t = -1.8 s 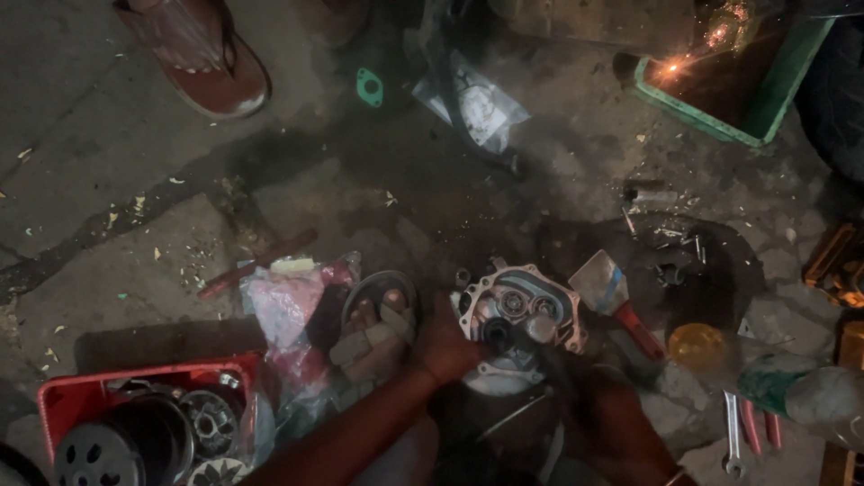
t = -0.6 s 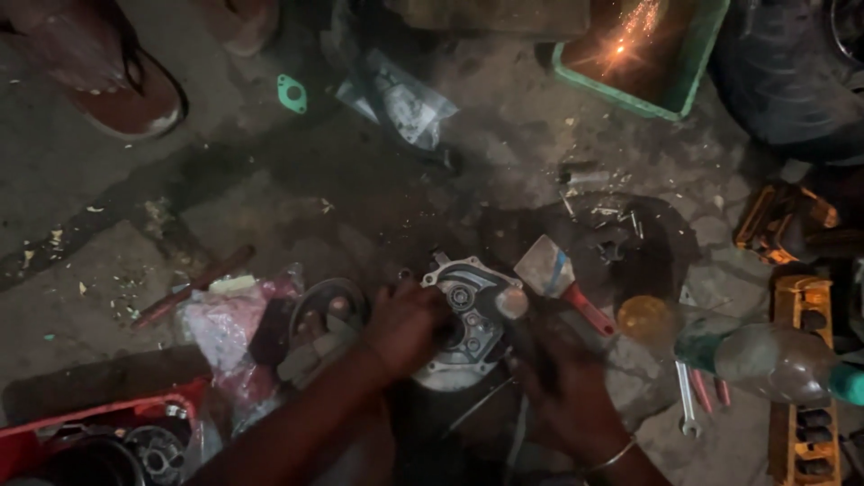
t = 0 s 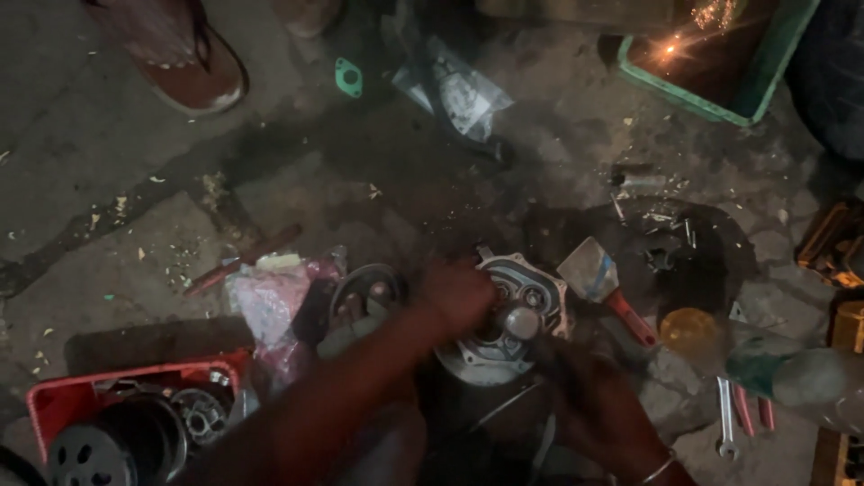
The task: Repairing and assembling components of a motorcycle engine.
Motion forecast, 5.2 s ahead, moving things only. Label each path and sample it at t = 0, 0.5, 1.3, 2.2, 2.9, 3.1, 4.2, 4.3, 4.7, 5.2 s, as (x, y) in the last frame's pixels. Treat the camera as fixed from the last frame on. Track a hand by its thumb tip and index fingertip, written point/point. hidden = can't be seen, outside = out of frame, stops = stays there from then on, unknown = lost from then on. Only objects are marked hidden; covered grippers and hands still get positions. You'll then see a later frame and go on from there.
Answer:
hammer with round steel head: (528, 332) (578, 312) (572, 320) (547, 337) (554, 338) (538, 345) (524, 341) (536, 340) (549, 313) (497, 310)
left hand: (478, 313)/(484, 308) (492, 347)/(495, 341) (495, 358)/(486, 337) (493, 353)/(481, 339) (489, 353)/(489, 335) (485, 341)/(490, 330) (476, 348)/(484, 335) (472, 350)/(483, 338) (467, 336)/(488, 289) (474, 333)/(470, 299)
right hand: (554, 386)/(544, 344) (570, 372)/(570, 354) (549, 381)/(539, 344) (552, 384)/(535, 336) (576, 351)/(541, 347) (565, 372)/(542, 361) (557, 388)/(541, 354) (562, 388)/(546, 356) (560, 351)/(545, 329) (551, 346)/(531, 313)

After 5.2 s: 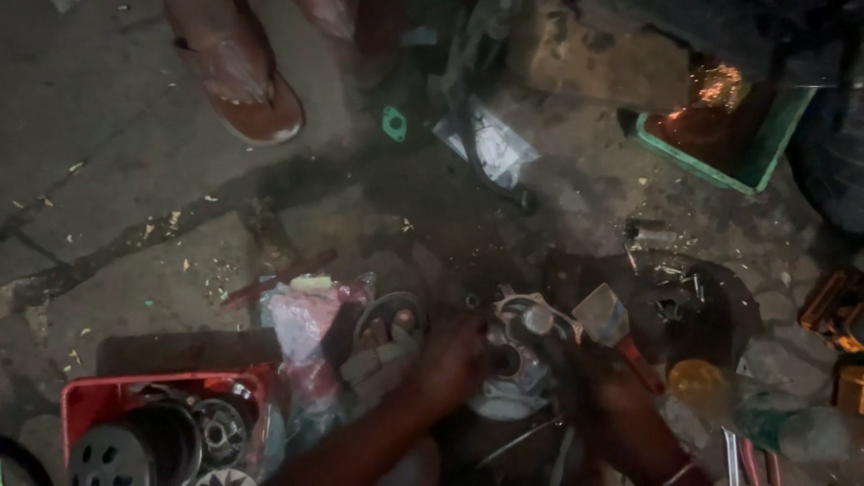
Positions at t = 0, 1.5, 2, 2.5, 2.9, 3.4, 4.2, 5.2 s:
hammer with round steel head: (544, 333) (704, 465) stops
aluminium gearbox cover with bearings: (524, 355) (531, 349) (531, 349) (527, 356) (529, 353) (539, 351) (528, 356) (531, 373)
left hand: (489, 361)/(486, 329) (513, 364)/(515, 357) (500, 373)/(511, 356) (504, 376)/(506, 354) (494, 361)/(502, 355) (509, 379)/(507, 368) (495, 372)/(461, 311) (496, 376)/(477, 343)
right hand: (563, 379)/(546, 346) outside/(663, 479) outside/(643, 466) (550, 370)/(541, 358) (526, 362)/(529, 354) (527, 359)/(534, 362) (526, 389)/(517, 356) (525, 415)/(521, 390)

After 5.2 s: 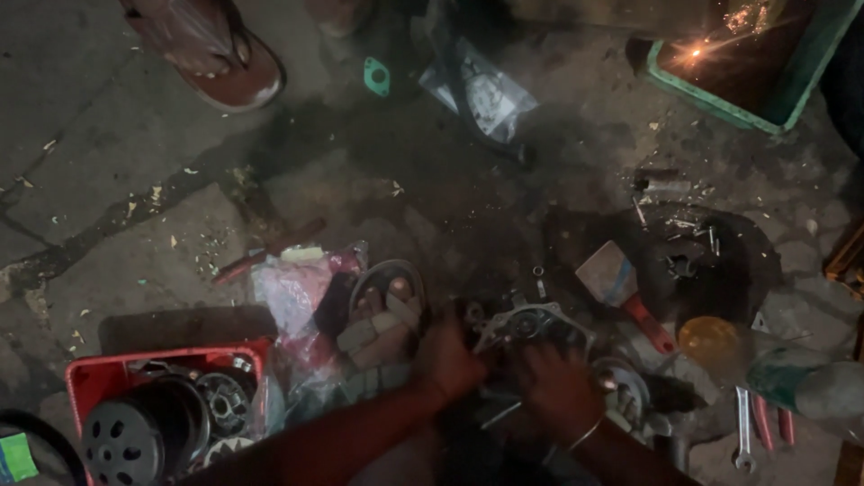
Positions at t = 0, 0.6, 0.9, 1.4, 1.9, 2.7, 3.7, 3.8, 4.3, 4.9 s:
hammer with round steel head: (690, 431) (690, 431) (690, 431) (690, 431) (613, 393) (547, 329) (557, 338) (561, 337) (571, 346) (551, 382)
aluminium gearbox cover with bearings: (531, 351) (532, 346) (530, 346) (535, 337) (540, 334) (529, 337) (537, 333) (537, 333) (535, 333) (542, 341)
left hand: (494, 356)/(474, 322) (499, 349)/(474, 308) (503, 351)/(473, 299) (502, 356)/(470, 302) (508, 351)/(475, 302) (504, 340)/(481, 312) (504, 325)/(485, 300) (505, 326)/(486, 304) (505, 332)/(486, 306) (510, 339)/(478, 309)
right hand: (526, 393)/(522, 367) (525, 379)/(513, 350) (551, 410)/(541, 381) unknown

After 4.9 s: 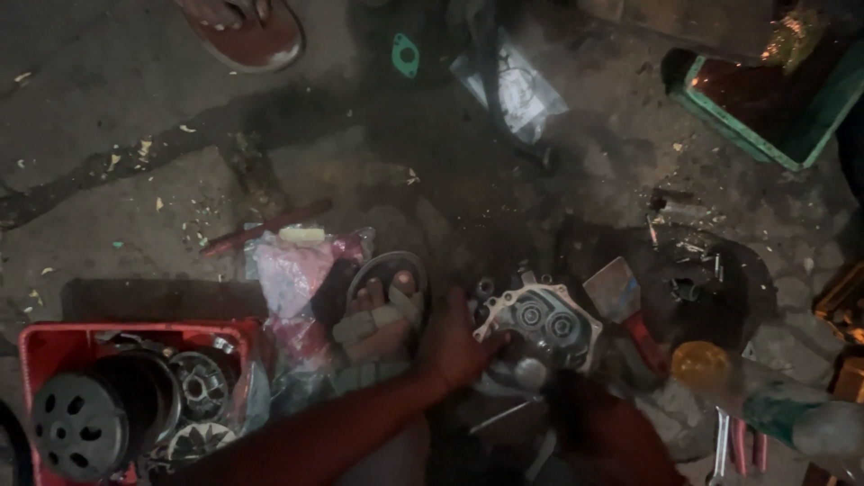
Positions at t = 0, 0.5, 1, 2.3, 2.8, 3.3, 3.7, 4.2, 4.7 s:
hammer with round steel head: (539, 379) (521, 378) (523, 378) (547, 377) (572, 376) (562, 371) (557, 372) (569, 364) (569, 367)
left hand: (506, 335)/(473, 301) (506, 342)/(472, 299) (509, 342)/(474, 303) (509, 354)/(481, 308) (510, 363)/(478, 293) (505, 355)/(482, 300) (519, 346)/(481, 296) stops
right hand: (559, 424)/(547, 380) (554, 430)/(541, 383) (557, 432)/(544, 394) (572, 431)/(561, 392) (562, 402)/(560, 371) (563, 409)/(561, 381) (563, 410)/(556, 374) (580, 376)/(565, 359) (561, 403)/(554, 356)

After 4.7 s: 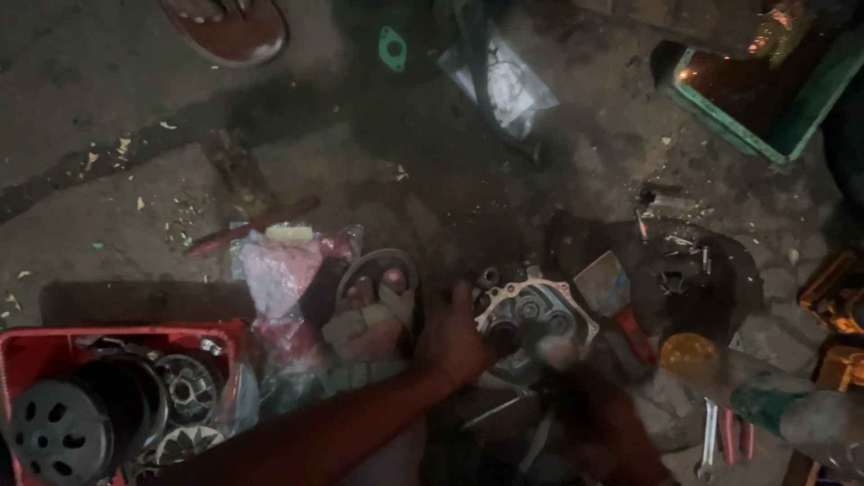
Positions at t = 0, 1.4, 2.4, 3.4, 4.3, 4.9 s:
hammer with round steel head: (560, 363) (570, 365) (556, 357) (559, 366) (519, 383) (512, 386)
left hand: (513, 338)/(474, 291) (500, 327)/(501, 310) (496, 370)/(506, 342) (500, 370)/(508, 336) (488, 358)/(500, 344) (493, 358)/(506, 345)
right hand: (552, 400)/(545, 353) (556, 403)/(556, 369) (561, 391)/(555, 347) (554, 389)/(547, 364) (547, 408)/(528, 359) (548, 412)/(538, 367)

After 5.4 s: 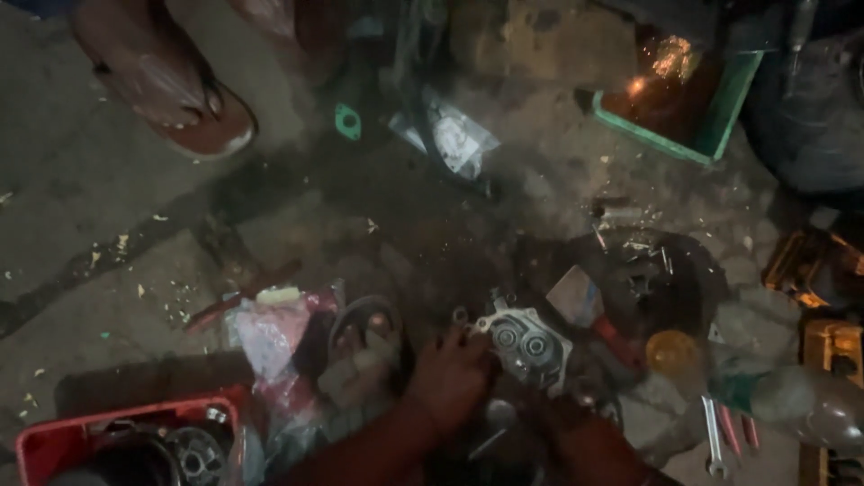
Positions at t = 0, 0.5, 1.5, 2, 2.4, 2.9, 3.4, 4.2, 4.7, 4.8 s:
hammer with round steel head: (509, 414) (525, 405) hidden hidden hidden (548, 360) (549, 361) (510, 353) hidden hidden
aluminium gearbox cover with bearings: (516, 356) (518, 360) (504, 365) (497, 357) (505, 353) (505, 350) (505, 352) (504, 350) (506, 349) (509, 338)
left hand: (481, 390)/(491, 372) (474, 397)/(483, 377) (460, 388)/(433, 345) (467, 382)/(449, 361) (470, 382)/(461, 370) (473, 385)/(448, 355) (478, 379)/(461, 350) (484, 370)/(467, 350) (481, 379)/(465, 338) (484, 379)/(469, 353)

